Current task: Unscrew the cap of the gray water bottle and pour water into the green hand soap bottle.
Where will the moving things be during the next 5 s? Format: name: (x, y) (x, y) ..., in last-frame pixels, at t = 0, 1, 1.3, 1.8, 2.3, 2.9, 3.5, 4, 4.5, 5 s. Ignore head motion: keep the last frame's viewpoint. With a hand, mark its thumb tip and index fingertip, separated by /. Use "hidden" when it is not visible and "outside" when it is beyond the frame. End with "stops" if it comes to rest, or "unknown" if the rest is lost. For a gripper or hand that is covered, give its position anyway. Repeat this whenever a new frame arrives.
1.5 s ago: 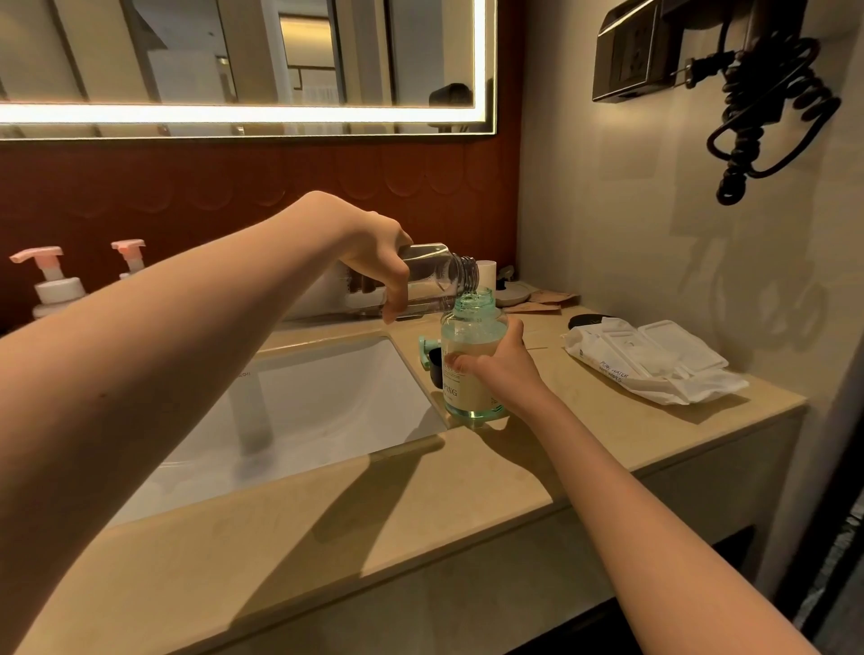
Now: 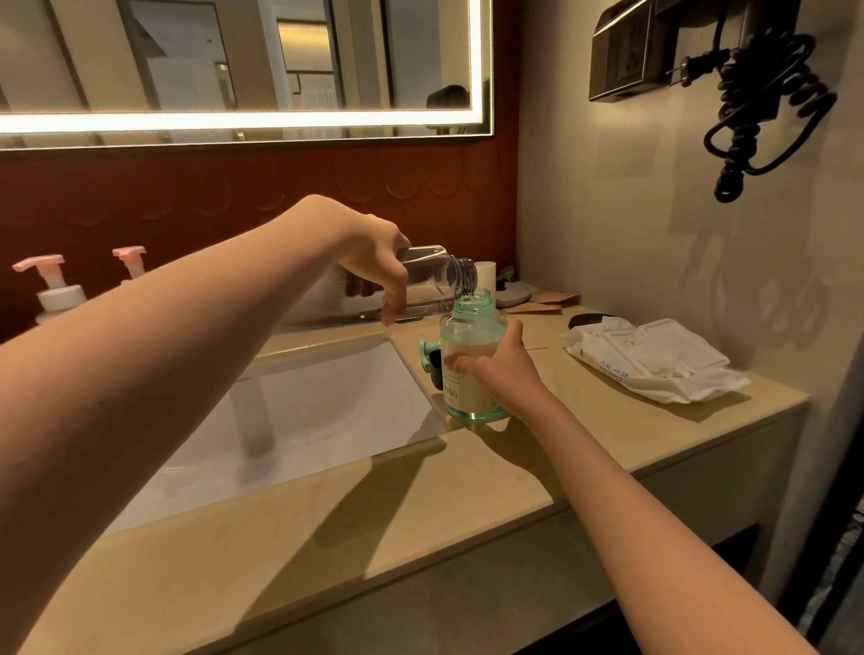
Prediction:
right hand: (448, 357)/(494, 315) (450, 356)/(495, 315) (450, 356)/(495, 316) (448, 365)/(493, 318) (481, 373)/(495, 315) (484, 374)/(496, 316) (478, 378)/(495, 315) (477, 378)/(496, 317) (474, 378)/(495, 317) (468, 374)/(494, 318)

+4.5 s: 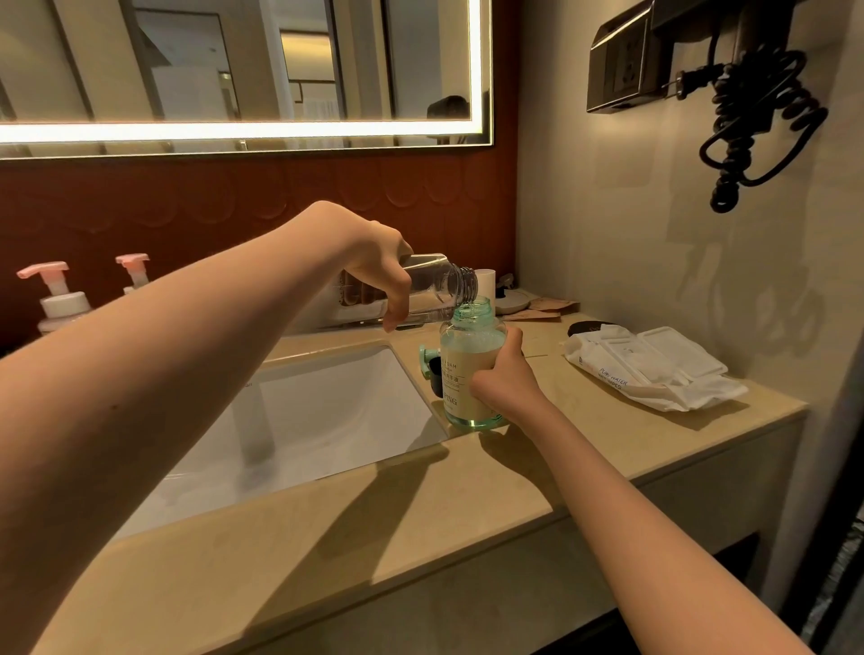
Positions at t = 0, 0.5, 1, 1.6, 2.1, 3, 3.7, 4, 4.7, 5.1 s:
left hand: (402, 327)/(403, 285) (403, 326)/(404, 283) (403, 326)/(403, 284) (405, 325)/(405, 276) (405, 325)/(403, 278) (405, 325)/(408, 277) (404, 324)/(407, 275) (404, 325)/(407, 276) (405, 323)/(408, 275) (404, 322)/(410, 267)

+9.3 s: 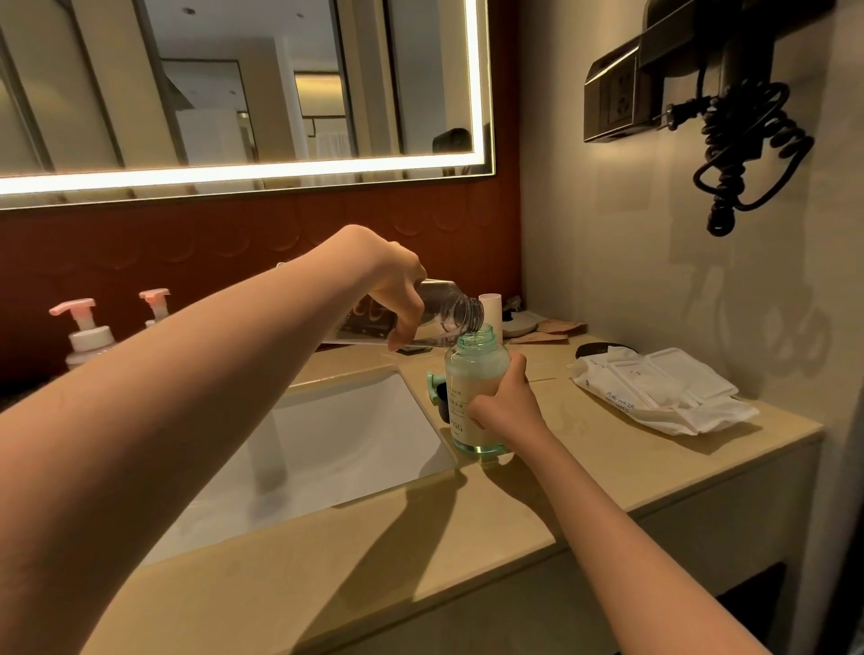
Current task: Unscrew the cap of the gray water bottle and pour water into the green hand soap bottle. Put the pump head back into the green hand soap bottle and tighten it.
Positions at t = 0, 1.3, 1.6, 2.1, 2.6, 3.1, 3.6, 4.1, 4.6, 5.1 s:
gray transparent water bottle: (385, 308) (388, 294) (389, 290) (394, 276) (395, 268) (400, 263) (384, 295) (380, 349) (416, 353) (507, 332)
green hand soap bottle: (478, 393) (477, 394) (477, 394) (476, 395) (476, 396) (475, 395) (477, 394) (480, 393) (509, 396) (555, 404)
left hand: (406, 343)/(416, 299) (404, 331)/(417, 288) (405, 330)/(418, 291) (411, 327)/(421, 288) (416, 322)/(420, 285) (412, 319)/(419, 282) (405, 335)/(420, 293) (411, 375)/(409, 320) (459, 376)/(432, 336) (535, 337)/(492, 292)
right hand: (473, 410)/(496, 357) (471, 410)/(494, 357) (473, 408)/(494, 357) (470, 400)/(493, 357) (477, 380)/(490, 358) (492, 365)/(476, 368) (473, 408)/(493, 359) (470, 408)/(494, 353) (483, 414)/(527, 354) (532, 428)/(571, 360)

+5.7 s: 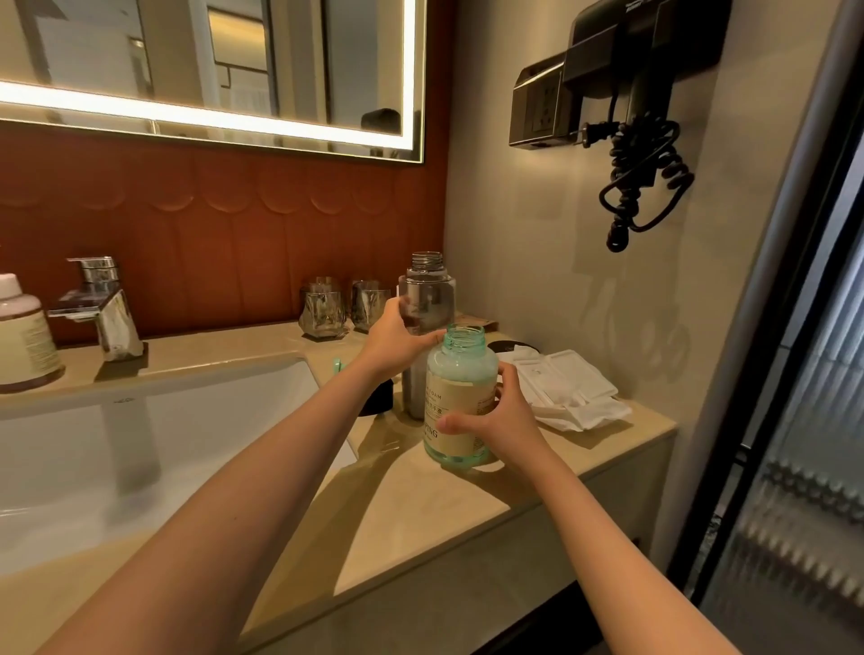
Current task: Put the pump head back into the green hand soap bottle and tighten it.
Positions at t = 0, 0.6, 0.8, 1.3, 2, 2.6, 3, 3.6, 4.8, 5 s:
green hand soap bottle: (460, 398) (437, 398) (419, 398) (405, 396) stops
green and white pump head: (340, 369) (340, 369) (340, 369) (312, 347) (271, 316) (170, 244) (226, 243) (357, 302) (359, 305) (366, 305)
left hand: (446, 331)/(416, 303) (402, 311)/(401, 309) (362, 337)/(362, 327) (392, 358)/(385, 361) (323, 335)/(303, 285) (282, 300)/(302, 245) (308, 296)/(344, 252) (365, 332)/(443, 305) (420, 297)/(414, 269) (422, 297)/(423, 273)
right hand: (434, 418)/(476, 360) (406, 418)/(458, 359) (387, 418)/(443, 361) (373, 413)/(434, 360) stops

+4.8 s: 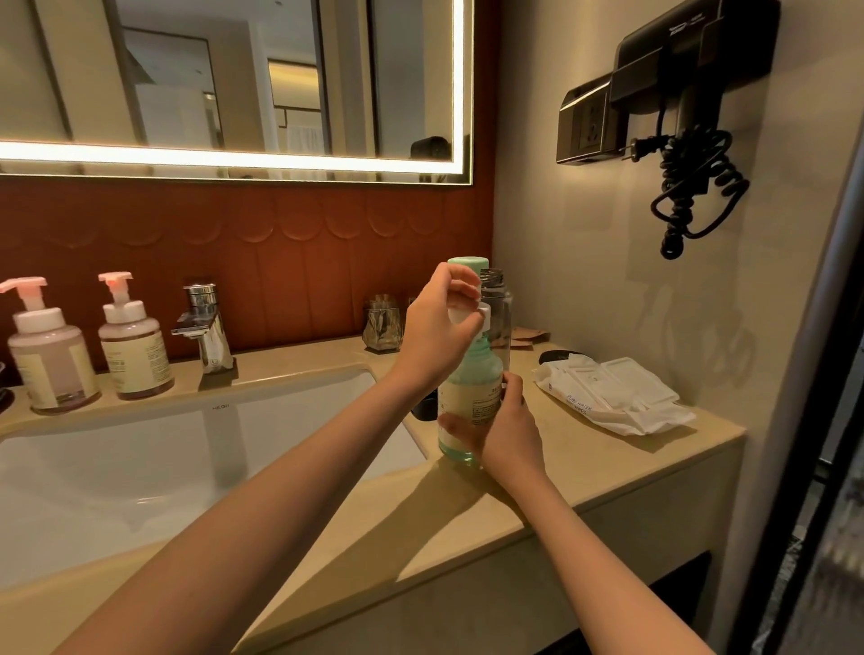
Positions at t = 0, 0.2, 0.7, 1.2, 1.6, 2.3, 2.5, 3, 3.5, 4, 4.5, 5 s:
green and white pump head: (468, 311) (468, 311) (470, 331) stops
left hand: (484, 308)/(478, 283) (485, 308)/(486, 286) (490, 330)/(475, 318) (430, 318)/(438, 316) (502, 322)/(458, 322) (486, 320)/(463, 320) (474, 325)/(472, 327) (478, 327)/(471, 317) (507, 319)/(477, 319) (508, 322)/(476, 314) (498, 330)/(473, 313) (482, 330)/(468, 311)

